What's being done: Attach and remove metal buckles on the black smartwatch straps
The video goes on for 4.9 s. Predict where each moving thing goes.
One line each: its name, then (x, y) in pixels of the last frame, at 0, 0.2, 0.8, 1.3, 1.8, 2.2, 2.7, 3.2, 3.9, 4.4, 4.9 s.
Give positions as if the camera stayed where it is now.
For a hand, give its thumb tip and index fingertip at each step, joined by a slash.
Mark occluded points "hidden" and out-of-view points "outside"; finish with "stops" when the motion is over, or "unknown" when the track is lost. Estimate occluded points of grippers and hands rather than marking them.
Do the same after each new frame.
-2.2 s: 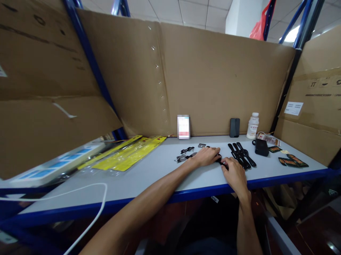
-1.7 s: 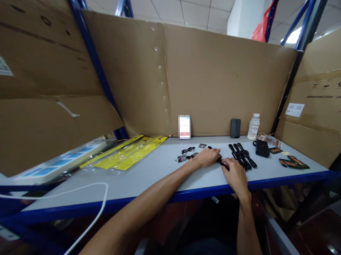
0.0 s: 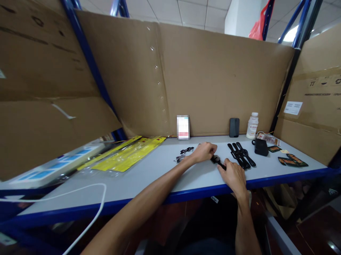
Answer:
black smartwatch: (215, 159) (215, 159) (218, 159) (222, 151) (257, 150) (248, 152) (240, 152) stops
black smartwatch: (235, 154) (235, 154) (235, 154) (235, 154) (235, 154) (235, 154) (235, 154) (226, 155) (217, 154) stops
small square metal buckle: hidden hidden hidden (208, 162) (208, 162) (208, 162) (208, 162) (208, 162) (204, 160) (200, 158) (200, 158)
left hand: (209, 153)/(213, 155) (201, 150)/(203, 153) (211, 157)/(217, 162) (208, 149)/(216, 150) (213, 158)/(216, 162) (213, 158)/(216, 161) (213, 157)/(216, 161) (202, 152)/(205, 151) (207, 163)/(214, 147) (191, 147)/(199, 141) (202, 151)/(202, 149)
right hand: (220, 166)/(224, 166) (220, 166)/(224, 167) (222, 165)/(225, 165) (227, 160)/(229, 161) (262, 157)/(266, 157) (254, 158)/(255, 157) (248, 156)/(247, 155) (238, 166)/(235, 162) (229, 165)/(225, 159) stops

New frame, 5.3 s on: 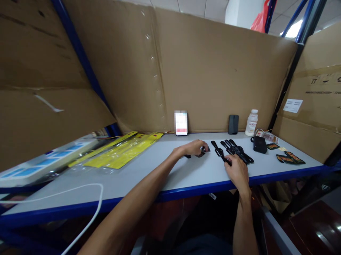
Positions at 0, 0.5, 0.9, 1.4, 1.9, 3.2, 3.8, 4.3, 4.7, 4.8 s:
black smartwatch: (220, 152) (220, 152) (219, 152) (220, 152) (220, 151) (214, 156) stops
small square metal buckle: (206, 149) (206, 149) (207, 150) (206, 150) hidden (215, 150) hidden hidden hidden hidden
left hand: (199, 153)/(207, 152) (201, 147)/(202, 144) (205, 153)/(204, 148) (206, 147)/(207, 147) (211, 150)/(217, 150) (215, 150)/(217, 148) (215, 152)/(218, 152) (214, 154)/(218, 155) (208, 141)/(212, 142) (205, 139)/(209, 140)

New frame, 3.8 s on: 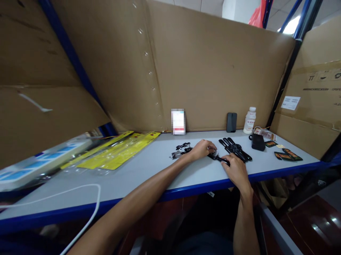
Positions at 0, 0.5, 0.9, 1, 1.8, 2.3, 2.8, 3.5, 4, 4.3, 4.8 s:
left hand: (213, 151)/(217, 150) (212, 152)/(216, 153) (206, 139)/(210, 140) (203, 137)/(207, 138) (186, 148)/(191, 147) (192, 144)/(194, 145) (211, 151)/(216, 153) (190, 148)/(195, 148) (195, 146)/(195, 148) (207, 148)/(207, 151) (211, 152)/(210, 154)

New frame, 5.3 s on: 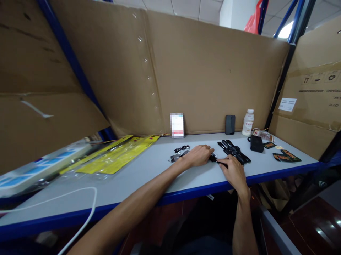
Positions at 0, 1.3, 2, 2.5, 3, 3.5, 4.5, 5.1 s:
left hand: (208, 155)/(210, 156) (209, 153)/(213, 156) (210, 154)/(214, 155) (214, 155)/(215, 158) (210, 154)/(215, 157) (210, 155)/(215, 157) (203, 154)/(216, 150) (211, 162)/(212, 155)

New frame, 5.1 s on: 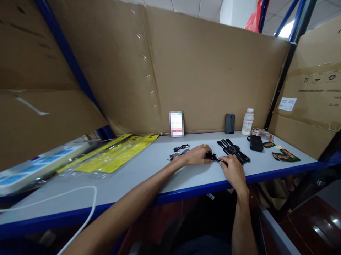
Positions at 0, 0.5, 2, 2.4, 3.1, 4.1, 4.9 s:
left hand: (210, 161)/(212, 154) (212, 161)/(214, 153) (211, 154)/(213, 153) (212, 151)/(212, 150) (207, 154)/(213, 157) (202, 151)/(210, 152) (206, 153)/(212, 153)

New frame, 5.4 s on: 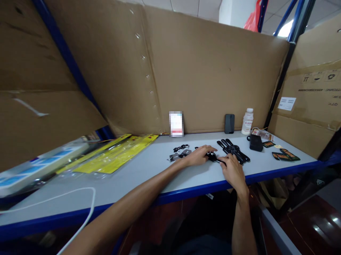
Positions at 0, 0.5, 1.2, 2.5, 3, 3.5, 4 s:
left hand: (205, 157)/(217, 152) (210, 154)/(214, 150) (208, 154)/(215, 156) (206, 153)/(213, 154) (207, 151)/(213, 153) (211, 154)/(213, 154) (206, 159)/(209, 157)

